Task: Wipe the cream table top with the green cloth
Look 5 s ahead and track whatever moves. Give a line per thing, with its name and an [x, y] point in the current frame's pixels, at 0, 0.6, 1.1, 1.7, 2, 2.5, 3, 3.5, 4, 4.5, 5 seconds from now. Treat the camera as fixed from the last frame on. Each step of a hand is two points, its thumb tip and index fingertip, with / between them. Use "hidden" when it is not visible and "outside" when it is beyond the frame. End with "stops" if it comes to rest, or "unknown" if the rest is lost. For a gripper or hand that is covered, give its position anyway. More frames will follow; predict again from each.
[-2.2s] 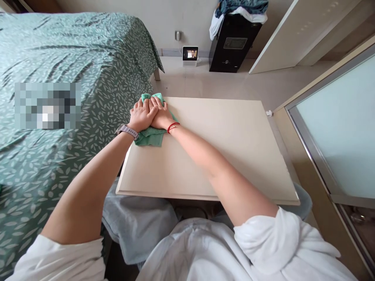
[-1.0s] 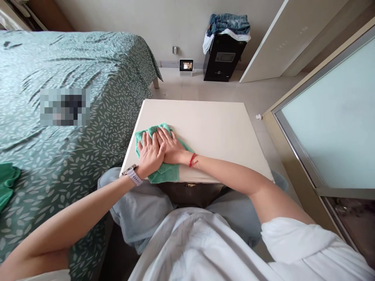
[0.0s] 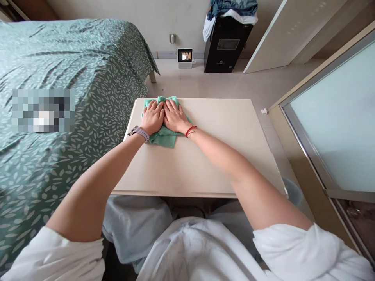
light green cloth: [162, 122] [164, 112] [164, 143] [174, 172] [180, 151] [182, 116] [183, 110] [186, 135] [194, 170] [198, 146] [198, 119]
left hand: [163, 109]/[165, 102] [164, 99]/[165, 95] [163, 134]/[163, 123] [175, 169]/[173, 152] [180, 141]/[178, 129] [183, 104]/[184, 97] [183, 99]/[184, 93] [187, 126]/[184, 116] [196, 172]/[192, 154] [200, 137]/[195, 125] [202, 109]/[200, 101]
right hand: [163, 115]/[162, 104] [164, 106]/[163, 97] [164, 138]/[161, 124] [175, 175]/[171, 154] [180, 145]/[176, 130] [183, 109]/[181, 98] [183, 103]/[181, 95] [187, 129]/[183, 117] [196, 177]/[189, 156] [198, 142]/[193, 126] [199, 113]/[195, 103]

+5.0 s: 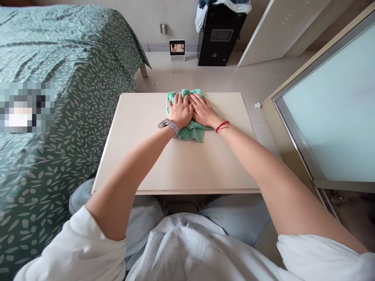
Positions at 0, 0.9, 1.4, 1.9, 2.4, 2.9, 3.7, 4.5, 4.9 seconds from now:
light green cloth: [187, 115] [188, 116] [196, 150] [201, 161] [201, 117] [200, 106] [205, 130] [218, 141] [214, 112]
left hand: [190, 104]/[189, 95] [190, 107]/[189, 98] [202, 142]/[194, 129] [211, 157]/[198, 137] [212, 109]/[203, 101] [209, 96]/[204, 90] [212, 123]/[203, 111] [230, 134]/[217, 119] [225, 103]/[217, 95]
right hand: [187, 109]/[184, 98] [189, 111]/[186, 100] [197, 147]/[192, 130] [202, 161]/[195, 140] [201, 115]/[198, 101] [201, 101]/[197, 90] [206, 127]/[200, 112] [219, 137]/[212, 120] [215, 107]/[210, 94]

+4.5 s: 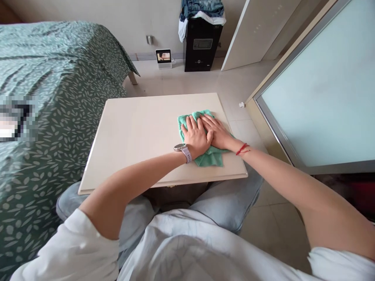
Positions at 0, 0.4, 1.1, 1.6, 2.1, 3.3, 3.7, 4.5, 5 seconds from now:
light green cloth: [200, 137] [196, 112] [195, 108] [202, 140] [211, 158] [204, 105] [208, 113] [220, 160] [208, 153]
left hand: [209, 130]/[198, 118] [203, 103]/[196, 97] [201, 101]/[196, 94] [210, 134]/[200, 121] [222, 160]/[212, 141] [210, 97]/[209, 91] [214, 108]/[213, 99] [229, 165]/[226, 147] [212, 149]/[208, 133]
right hand: [201, 134]/[194, 119] [196, 108]/[191, 97] [197, 104]/[193, 94] [205, 137]/[198, 122] [215, 161]/[208, 141] [208, 100]/[206, 89] [212, 108]/[210, 96] [227, 162]/[226, 145] [210, 149]/[207, 132]

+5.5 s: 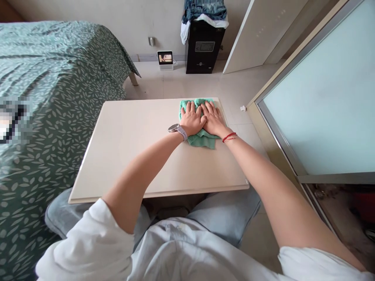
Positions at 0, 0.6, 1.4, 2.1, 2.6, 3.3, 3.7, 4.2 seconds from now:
light green cloth: [199, 123] [196, 112] [191, 143] [190, 160] [186, 123] [184, 115] [183, 121] [181, 149]
left hand: [203, 116]/[200, 107] [201, 105]/[199, 100] [196, 139]/[192, 126] [197, 149]/[188, 138] [188, 110]/[187, 108] [187, 102]/[186, 98] [185, 111]/[183, 106] [185, 140]/[181, 131]
right hand: [201, 117]/[199, 105] [198, 107]/[196, 96] [195, 139]/[191, 124] [180, 155]/[183, 135] [179, 117]/[181, 103] [178, 110]/[181, 95] [179, 116]/[182, 103] [177, 144]/[178, 128]

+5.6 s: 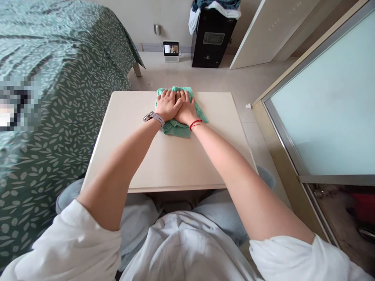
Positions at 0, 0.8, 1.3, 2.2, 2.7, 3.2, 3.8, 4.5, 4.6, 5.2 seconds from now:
light green cloth: [178, 112] [177, 115] [174, 148] [165, 149] [159, 118] [159, 108] [159, 125] [153, 167] [153, 165] [152, 117]
left hand: [182, 99]/[181, 95] [180, 104]/[178, 98] [178, 138]/[171, 128] [171, 145]/[162, 128] [167, 107]/[161, 99] [166, 95]/[162, 91] [166, 116]/[160, 105] [162, 166]/[155, 147] [161, 158]/[155, 141] [154, 106]/[154, 98]
right hand: [172, 105]/[175, 92] [173, 110]/[176, 96] [168, 144]/[168, 126] [153, 156]/[159, 127] [147, 118]/[156, 98] [146, 105]/[154, 88] [148, 125]/[155, 106] [144, 174]/[147, 148] [143, 167]/[146, 142] [138, 115]/[147, 97]

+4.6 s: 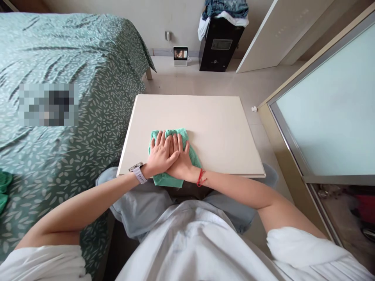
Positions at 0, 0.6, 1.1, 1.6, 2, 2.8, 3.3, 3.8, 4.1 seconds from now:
light green cloth: [171, 157] [168, 116] [166, 112] [166, 137] [162, 158] [149, 114] [149, 112] [144, 140] [142, 160]
left hand: [178, 151]/[172, 137] [171, 107]/[170, 100] [169, 105]/[168, 97] [170, 130]/[166, 119] [166, 158]/[162, 143] [151, 104]/[150, 98] [150, 104]/[149, 97] [143, 132]/[138, 122] [141, 157]/[132, 143]
right hand: [162, 158]/[165, 137] [157, 115]/[164, 99] [158, 111]/[163, 96] [157, 137]/[162, 119] [154, 169]/[154, 145] [139, 116]/[144, 97] [141, 115]/[144, 98] [134, 145]/[134, 124] [134, 170]/[130, 147]

